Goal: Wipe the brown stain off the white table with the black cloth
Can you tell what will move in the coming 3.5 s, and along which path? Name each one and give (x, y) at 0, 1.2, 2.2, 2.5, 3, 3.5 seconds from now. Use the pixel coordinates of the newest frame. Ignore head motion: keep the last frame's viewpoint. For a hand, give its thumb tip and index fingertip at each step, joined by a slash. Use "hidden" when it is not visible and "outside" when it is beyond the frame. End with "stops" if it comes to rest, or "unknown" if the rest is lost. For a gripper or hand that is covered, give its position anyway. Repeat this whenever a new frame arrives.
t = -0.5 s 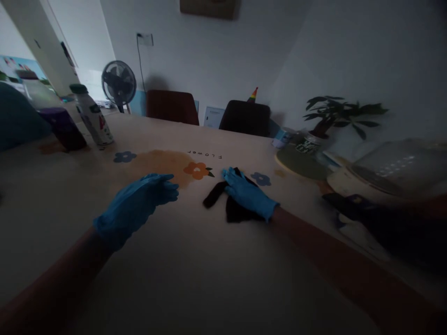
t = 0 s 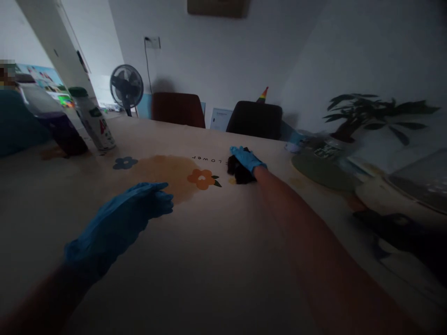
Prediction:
black cloth: hidden (288, 221) (280, 190) (307, 242) (269, 234) (238, 165)
left hand: (152, 186)/(159, 185) (156, 199)/(160, 191) unknown

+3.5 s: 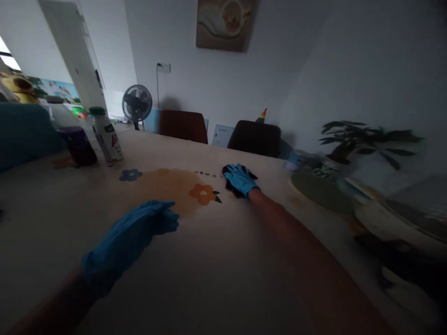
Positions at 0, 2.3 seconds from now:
black cloth: (237, 181) (233, 197)
left hand: (165, 204)/(168, 204) (148, 190)/(154, 188)
right hand: (221, 178)/(223, 169) (223, 191)/(224, 180)

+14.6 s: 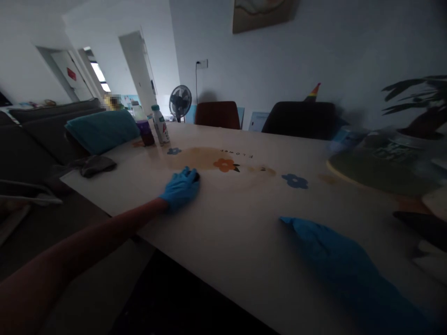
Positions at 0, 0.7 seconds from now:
black cloth: (192, 177) (273, 171)
left hand: (197, 180)/(196, 175) (284, 177)/(279, 164)

